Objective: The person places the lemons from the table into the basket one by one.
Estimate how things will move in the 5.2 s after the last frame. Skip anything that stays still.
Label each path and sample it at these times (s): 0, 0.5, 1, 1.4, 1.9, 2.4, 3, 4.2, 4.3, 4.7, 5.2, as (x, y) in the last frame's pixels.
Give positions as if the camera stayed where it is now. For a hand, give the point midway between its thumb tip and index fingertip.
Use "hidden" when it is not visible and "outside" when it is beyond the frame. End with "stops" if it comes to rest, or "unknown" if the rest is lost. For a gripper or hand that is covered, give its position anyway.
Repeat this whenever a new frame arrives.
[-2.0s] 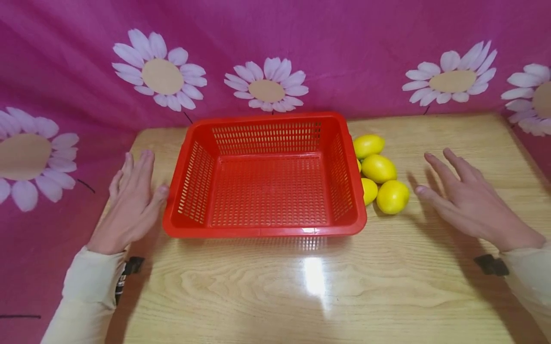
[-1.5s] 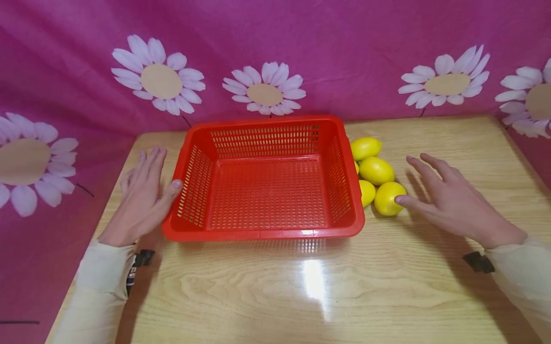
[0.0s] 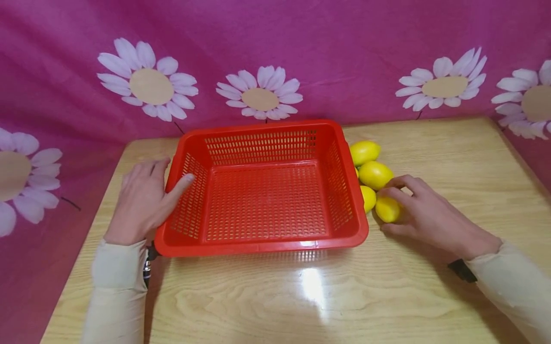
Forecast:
yellow lemon: (390, 204) (389, 206) (390, 206) (391, 201) (392, 194) (395, 185) (391, 177) (359, 180) (357, 180) (345, 182) (331, 188)
left hand: (188, 169) (187, 180) stops
right hand: (380, 212) (379, 213) (381, 213) (383, 207) (384, 200) (383, 187) (380, 180) (348, 184) (345, 184) (338, 188) (325, 196)

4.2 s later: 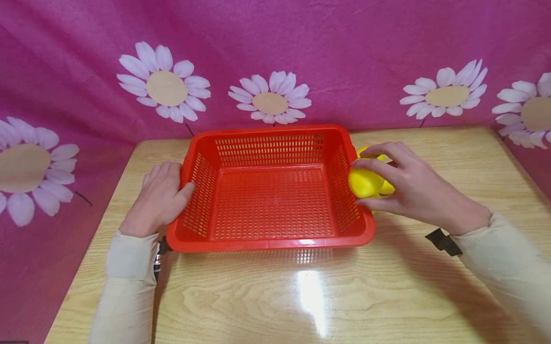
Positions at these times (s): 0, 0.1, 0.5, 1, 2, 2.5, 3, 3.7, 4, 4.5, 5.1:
yellow lemon: (367, 181) (365, 181) (353, 183) (338, 189) (316, 193) (311, 201) (312, 206) (316, 214) stops
right hand: (356, 184) (353, 185) (345, 189) (332, 196) (310, 202) (307, 209) (308, 215) (313, 223) (311, 224) (314, 216) (322, 200)

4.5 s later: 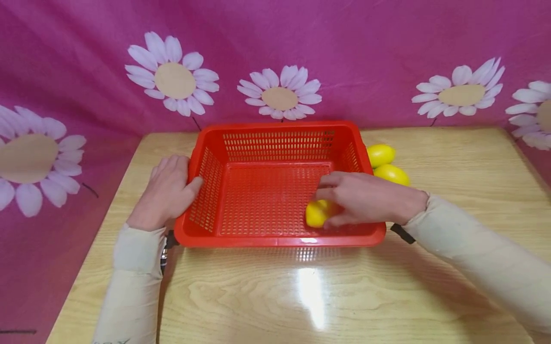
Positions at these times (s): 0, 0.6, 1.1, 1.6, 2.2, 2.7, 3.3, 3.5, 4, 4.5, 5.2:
right hand: (322, 215) (332, 199) (343, 189) (355, 179) (363, 164) (367, 159) (369, 162) (373, 161) (374, 166) (376, 172) (377, 177)

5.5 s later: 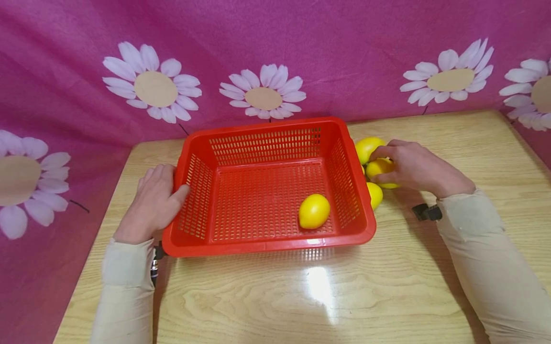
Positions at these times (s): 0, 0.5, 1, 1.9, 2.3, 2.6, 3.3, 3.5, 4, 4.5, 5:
yellow lemon: (382, 172) (382, 172) (382, 173) (384, 171) (387, 168) (388, 166) (388, 161) (388, 159) (384, 157) (374, 155) (362, 155)
right hand: (370, 173) (371, 175) (370, 179) (369, 177) (372, 175) (373, 172) (375, 166) (375, 164) (371, 163) (364, 161) (352, 159)

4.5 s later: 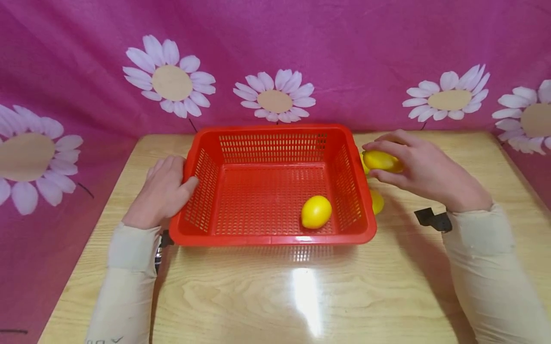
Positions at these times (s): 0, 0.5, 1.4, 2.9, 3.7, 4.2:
yellow lemon: (381, 160) (371, 159) (342, 166) (318, 177) (317, 177) (317, 182)
right hand: (368, 167) (358, 164) (331, 171) (310, 188) (309, 188) (310, 192)

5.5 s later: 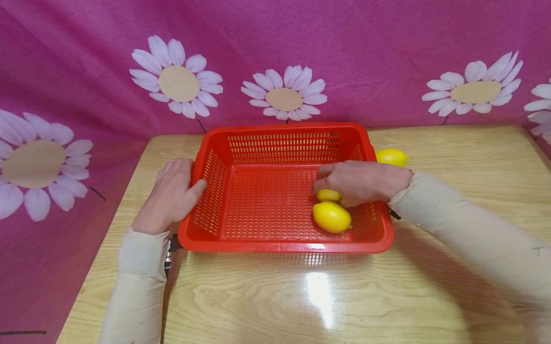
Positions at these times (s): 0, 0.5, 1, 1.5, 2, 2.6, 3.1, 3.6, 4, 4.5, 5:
right hand: (329, 198) (330, 199) (330, 193) (332, 186) (342, 176) (348, 176) (349, 177) (355, 168) (362, 162) (368, 156) (372, 150)

